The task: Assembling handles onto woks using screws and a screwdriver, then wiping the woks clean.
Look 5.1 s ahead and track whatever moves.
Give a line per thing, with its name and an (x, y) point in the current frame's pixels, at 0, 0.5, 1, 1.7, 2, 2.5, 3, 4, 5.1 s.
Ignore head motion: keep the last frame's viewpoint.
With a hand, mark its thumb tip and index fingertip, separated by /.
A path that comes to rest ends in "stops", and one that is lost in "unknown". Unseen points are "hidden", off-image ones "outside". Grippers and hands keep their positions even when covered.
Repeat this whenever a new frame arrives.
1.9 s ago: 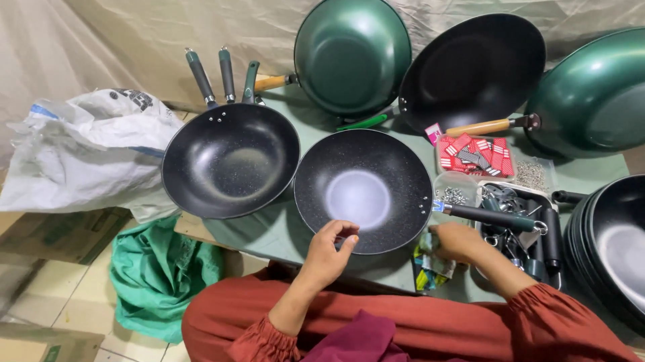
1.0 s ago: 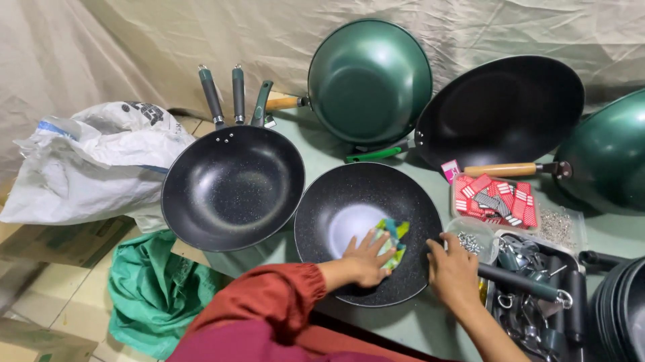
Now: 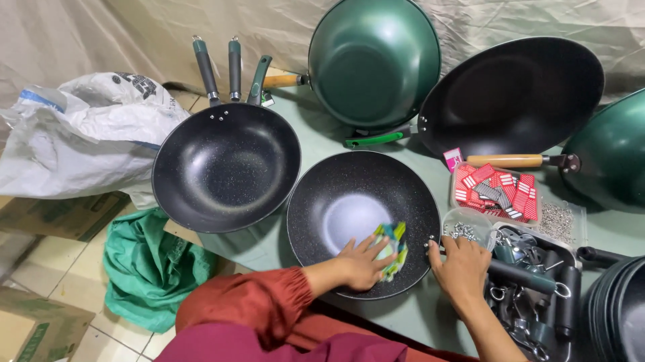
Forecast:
green and yellow patterned rag: (391, 248) (363, 185) (354, 250) (343, 198) (347, 250) (401, 204) (334, 226) (340, 167) (407, 193)
left hand: (383, 273)/(395, 253) (371, 210)/(368, 188) (359, 275)/(355, 258) (354, 219)/(340, 198) (353, 269)/(342, 251) (404, 232)/(407, 206) (345, 253)/(330, 231) (342, 194)/(343, 170) (414, 218)/(410, 193)

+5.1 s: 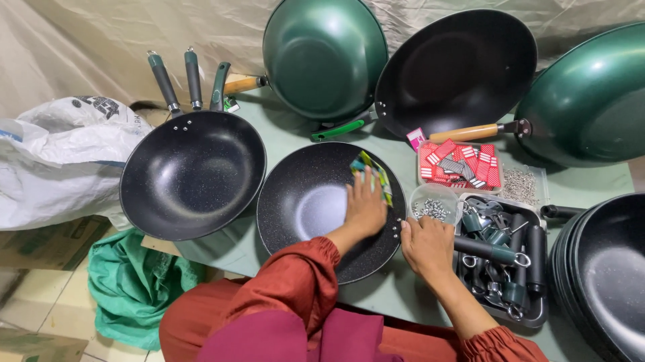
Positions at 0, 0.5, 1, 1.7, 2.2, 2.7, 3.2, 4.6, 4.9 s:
green and yellow patterned rag: (372, 175) (293, 162) (292, 238) (358, 190) (327, 222) (385, 232) (440, 217) (446, 217) (508, 230)
left hand: (381, 198)/(376, 174) (294, 182)/(298, 159) (295, 257)/(288, 240) (363, 214)/(363, 191) (331, 247)/(329, 223) (390, 250)/(390, 232) (433, 249)/(447, 223) (441, 239)/(463, 226) (518, 243)/(534, 232)
right hand: (404, 222)/(408, 223) (400, 226)/(409, 227) (403, 225)/(409, 225) (401, 227)/(408, 225) (457, 255)/(460, 225) (479, 259)/(492, 241) (492, 267)/(501, 245) (538, 244)/(527, 236) (541, 244)/(530, 239)

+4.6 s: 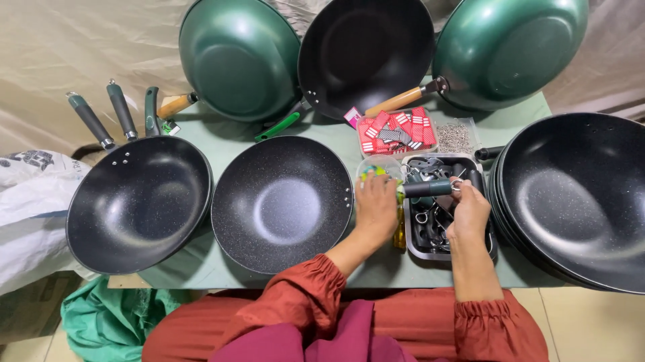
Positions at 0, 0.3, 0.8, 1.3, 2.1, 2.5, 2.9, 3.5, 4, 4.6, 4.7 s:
green wok with speckled black interior: (282, 204) (283, 203) (283, 203) (280, 205) (292, 205) (296, 202) (298, 203) (297, 205) (295, 204) (290, 211) (291, 210)
green and yellow patterned rag: (381, 179) (432, 175) (384, 183) (353, 191) (289, 267) (240, 230) (238, 177) (303, 137) (366, 187) (304, 253) (284, 246)
left hand: (381, 200)/(396, 182) (442, 184)/(452, 171) (388, 195)/(397, 178) (361, 213)/(358, 186) (284, 280)/(286, 260) (237, 247)/(235, 230) (238, 199)/(220, 171) (296, 146)/(293, 133) (357, 191)/(359, 165) (296, 262)/(297, 237) (273, 252)/(279, 221)
right hand: (467, 181)/(457, 178) (468, 181)/(459, 179) (470, 181)/(457, 175) (467, 179)/(454, 174) (484, 183)/(468, 175) (487, 183)/(475, 175) (488, 182)/(473, 176) (487, 180)/(473, 174) (483, 181)/(472, 176) (477, 179)/(466, 173) (478, 178)/(466, 173)

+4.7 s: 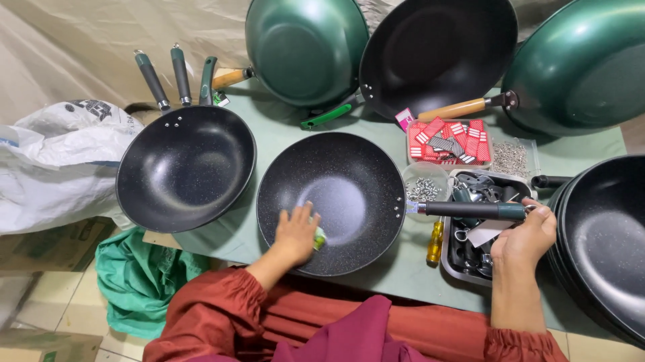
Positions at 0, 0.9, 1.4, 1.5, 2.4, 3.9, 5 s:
green wok with speckled black interior: (332, 204) (326, 202) (326, 203) (326, 203) (326, 201) (322, 222) (323, 222)
green and yellow patterned rag: (317, 238) (372, 185) (349, 243) (329, 231) (376, 199) (344, 184) (334, 270)
left hand: (306, 243)/(316, 212) (374, 194)/(362, 178) (342, 243)/(343, 238) (315, 224)/(320, 219) (367, 203)/(367, 195) (339, 188)/(335, 179) (331, 268)/(327, 264)
right hand: (545, 209)/(531, 200) (536, 206)/(523, 197) (537, 207)/(523, 199) (536, 206)/(523, 198) (532, 205)/(520, 199) (500, 205)/(513, 196) (500, 204)/(515, 197)

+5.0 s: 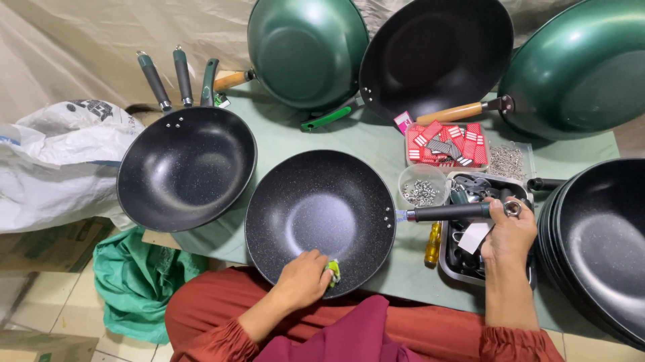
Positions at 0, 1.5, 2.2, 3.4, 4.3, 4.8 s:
green wok with speckled black interior: (321, 223) (322, 218) (337, 186) (339, 205) stops
green and yellow patterned rag: (332, 271) (316, 172) (335, 96) (360, 212) (298, 205) (369, 190)
left hand: (328, 270)/(324, 265) (320, 191)/(314, 187) (345, 107)/(336, 106) (360, 232)/(368, 205) (308, 222)/(289, 196) (373, 207)/(375, 181)
right hand: (496, 206)/(510, 198) (526, 200)/(525, 186) (509, 198)/(522, 190) (496, 200)/(503, 201) stops

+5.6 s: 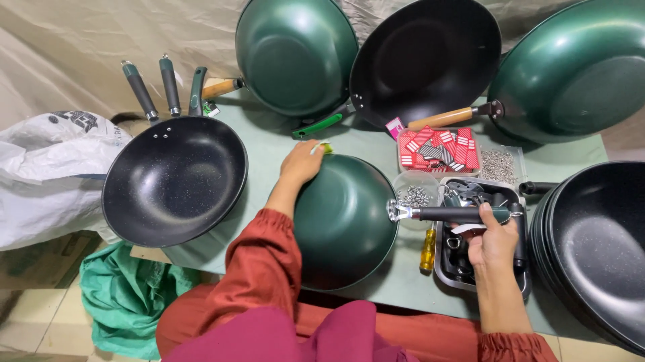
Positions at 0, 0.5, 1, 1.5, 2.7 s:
green wok with speckled black interior: (333, 221) (330, 234) (332, 232) (334, 232) (336, 215)
green and yellow patterned rag: (324, 148) (283, 175) (276, 221) (351, 243) (297, 156)
left hand: (321, 147)/(320, 144) (280, 177)/(281, 170) (280, 236)/(265, 213) (354, 260)/(355, 232) (295, 158)/(293, 152)

